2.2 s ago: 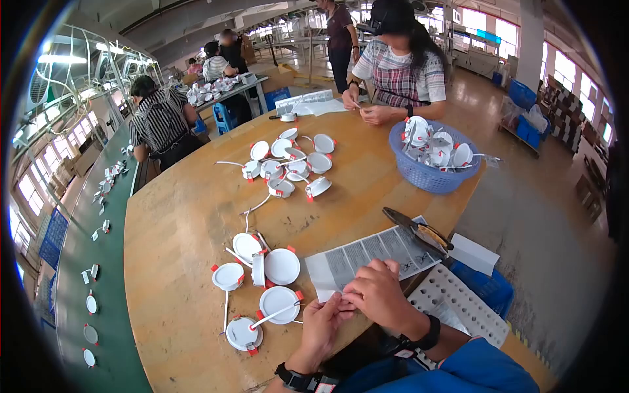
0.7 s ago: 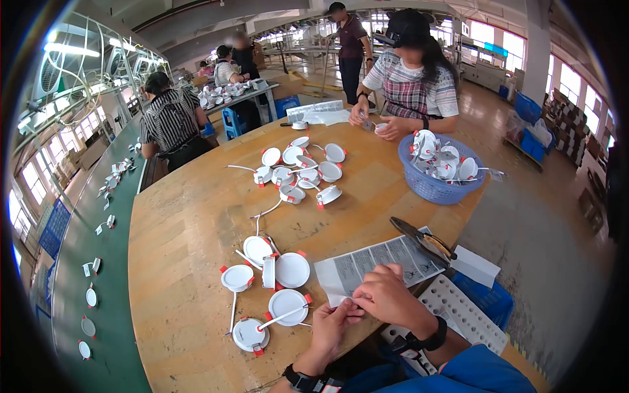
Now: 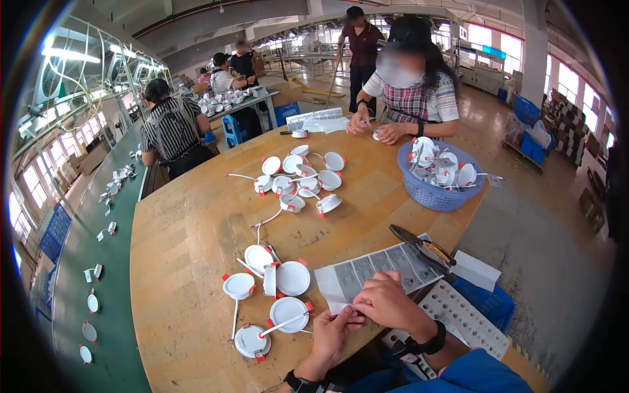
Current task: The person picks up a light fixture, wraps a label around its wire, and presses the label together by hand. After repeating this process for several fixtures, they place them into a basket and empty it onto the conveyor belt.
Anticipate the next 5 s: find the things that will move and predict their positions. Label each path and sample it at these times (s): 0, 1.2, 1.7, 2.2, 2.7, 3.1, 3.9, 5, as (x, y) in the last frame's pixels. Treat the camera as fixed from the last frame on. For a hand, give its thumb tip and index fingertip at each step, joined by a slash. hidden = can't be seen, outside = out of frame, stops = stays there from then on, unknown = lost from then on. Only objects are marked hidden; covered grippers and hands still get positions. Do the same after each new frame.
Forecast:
silver printed label: (349, 280) (349, 280) (349, 280) (349, 280) (349, 283) (348, 282) (444, 203) (432, 347)
left hand: (349, 308)/(355, 308) (346, 307)/(354, 307) (349, 308)/(357, 308) (347, 307)/(356, 308) (350, 309)/(356, 310) (351, 309)/(357, 310) (350, 310)/(356, 312) (368, 354)/(377, 355)
right hand: (360, 305)/(362, 306) (365, 298)/(366, 297) (358, 307)/(360, 307) (359, 306)/(360, 307) (360, 305)/(361, 306) (360, 302)/(363, 305) (473, 216)/(472, 215) (455, 335)/(451, 333)

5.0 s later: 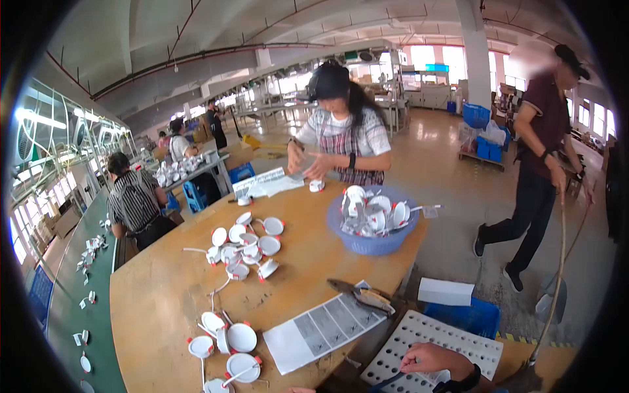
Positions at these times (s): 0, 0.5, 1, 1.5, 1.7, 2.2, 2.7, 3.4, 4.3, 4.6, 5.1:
silver printed label: (388, 381) outside outside outside outside (297, 386) outside outside outside (305, 344) (263, 373)
white round light fixture with wire: (218, 387) (218, 387) (218, 387) (218, 387) (218, 387) (218, 387) (218, 387) (218, 387) outside outside outside
right hand: (404, 370)/(402, 368) (390, 392)/(392, 389) outside outside outside outside outside outside outside outside/(297, 358) outside/(264, 391)

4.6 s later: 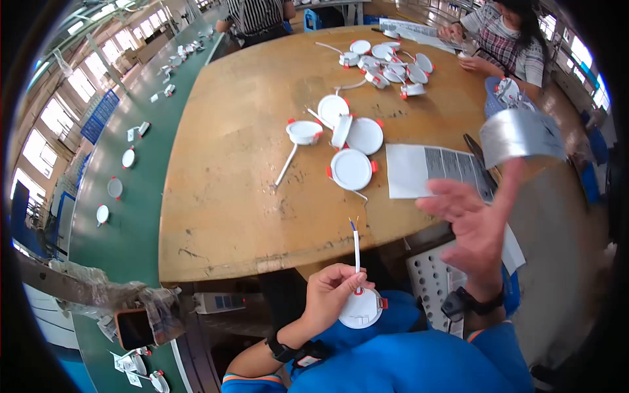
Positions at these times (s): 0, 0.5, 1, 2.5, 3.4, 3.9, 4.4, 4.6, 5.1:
silver printed label: (521, 138) (403, 170) (299, 244) (356, 286) (356, 285) (353, 285) (370, 287) (382, 297) (359, 283)
white round light fixture with wire: (360, 307) (360, 327) (362, 328) (362, 325) (362, 323) (363, 324) (362, 325) (361, 323) (352, 308)
left hand: (363, 279)/(366, 276) (363, 297)/(374, 291) (363, 298)/(367, 286) (360, 306)/(366, 299) (357, 295)/(367, 292) (359, 295)/(369, 296) (364, 301)/(373, 301) (366, 300)/(375, 286) (339, 278)/(350, 268)
right hand: (427, 247)/(488, 156) (367, 268)/(392, 195) (365, 307)/(337, 285) (378, 280)/(378, 279) (378, 280)/(378, 277) (381, 278)/(374, 272) (390, 280)/(379, 271) (377, 279)/(375, 273) (352, 248)/(357, 240)

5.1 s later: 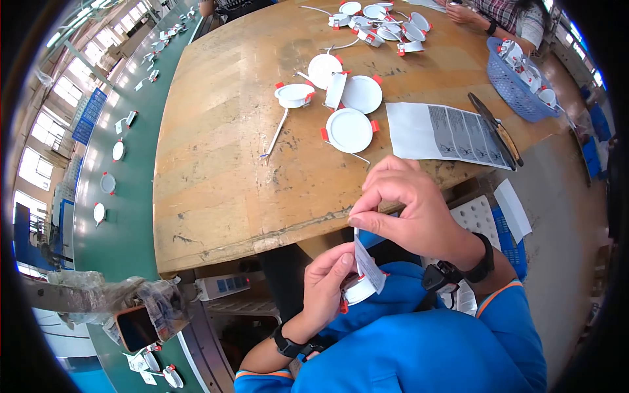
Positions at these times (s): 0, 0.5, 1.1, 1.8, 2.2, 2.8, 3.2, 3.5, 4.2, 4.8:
silver printed label: (368, 263) (335, 222) (328, 222) (330, 222) (331, 223) (333, 224) (333, 224) (334, 225) (334, 225) (337, 234)
white round light fixture with wire: (362, 288) (350, 271) (349, 273) (349, 275) (349, 275) (349, 276) (349, 276) (350, 276) (350, 277) (349, 283)
left hand: (345, 257)/(357, 245) (322, 241)/(334, 235) (315, 241)/(330, 237) (318, 244)/(331, 239) (319, 244)/(332, 241) (320, 245)/(331, 240) (320, 245)/(331, 242) (320, 245)/(333, 243) (320, 245)/(333, 244) (320, 254)/(335, 252)
right hand: (357, 224)/(363, 215) (373, 245)/(372, 215) (353, 229)/(353, 228) (353, 224)/(356, 229) (354, 222)/(357, 229) (357, 224)/(360, 230) (357, 225)/(361, 229) (357, 226)/(362, 228) (357, 227)/(363, 229) (380, 216)/(379, 216)

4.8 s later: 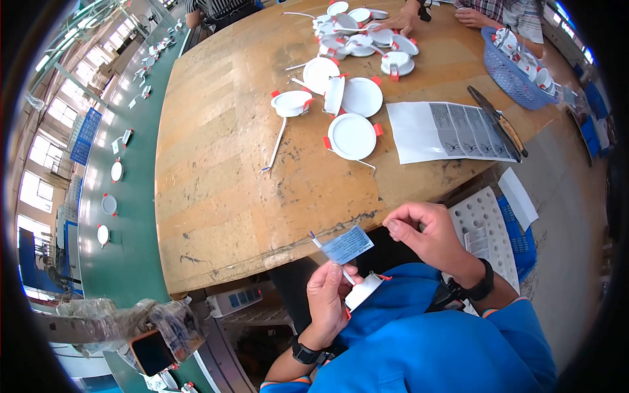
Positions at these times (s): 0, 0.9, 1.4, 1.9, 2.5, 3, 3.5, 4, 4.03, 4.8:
silver printed label: (348, 245) (274, 248) (240, 282) (136, 202) hidden hidden hidden hidden hidden hidden
white round light fixture with wire: (364, 292) (302, 296) (300, 312) (184, 234) (214, 222) stops
blue plastic basket: (517, 72) (525, 68) (518, 76) (532, 79) (363, 277) outside hidden hidden hidden hidden
bunch of labeled white light fixtures: (523, 60) (528, 57) (524, 63) (547, 53) (346, 212) (260, 390) hidden hidden hidden outside
left hand: (332, 266)/(347, 263) (257, 271)/(276, 270) (250, 301)/(265, 299) (155, 219)/(156, 211) (179, 352)/(205, 283) outside unknown
right hand: (391, 224)/(390, 224) (534, 104)/(543, 86) (542, 106)/(547, 96) (578, 168)/(587, 165) (499, 280)/(495, 289) outside (302, 341)/(269, 351) (285, 356)/(278, 360) (284, 356)/(277, 360) (283, 355)/(264, 359)

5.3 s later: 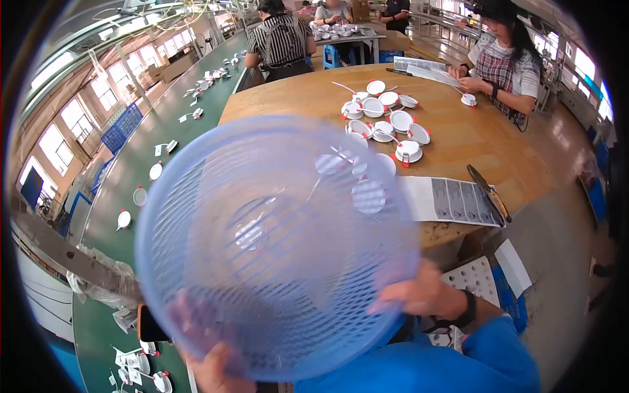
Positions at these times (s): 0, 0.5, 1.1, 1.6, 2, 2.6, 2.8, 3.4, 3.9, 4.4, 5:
silver printed label: hidden (261, 180) (293, 214) (280, 266) (273, 273) (271, 238) (270, 229) (264, 239) (308, 260) stops
white round light fixture with wire: (250, 236) (250, 236) (259, 233) (244, 272) (243, 281) (250, 242) (279, 240) (285, 250) (267, 249) (271, 253) (272, 254)
blue plastic basket: (278, 248) (512, 156) (504, 151) stops
left hand: (218, 344)/(186, 308) (262, 372)/(265, 371) (272, 238)/(271, 233) (261, 285)/(263, 281) (260, 293)/(258, 290) (248, 250)/(248, 247) (264, 239)/(261, 237) (270, 250)/(265, 246) (285, 264)/(285, 263) (277, 262)/(278, 262) (282, 264)/(282, 265)
right hand: (378, 306)/(379, 296) (525, 180)/(530, 174) (372, 221)/(372, 212) (362, 223)/(361, 216) (366, 219)/(365, 213) (330, 247)/(328, 243) (332, 244)/(329, 237) (316, 249)/(313, 243) (337, 360)/(316, 359) (331, 283)/(328, 286) (318, 281)/(314, 282)

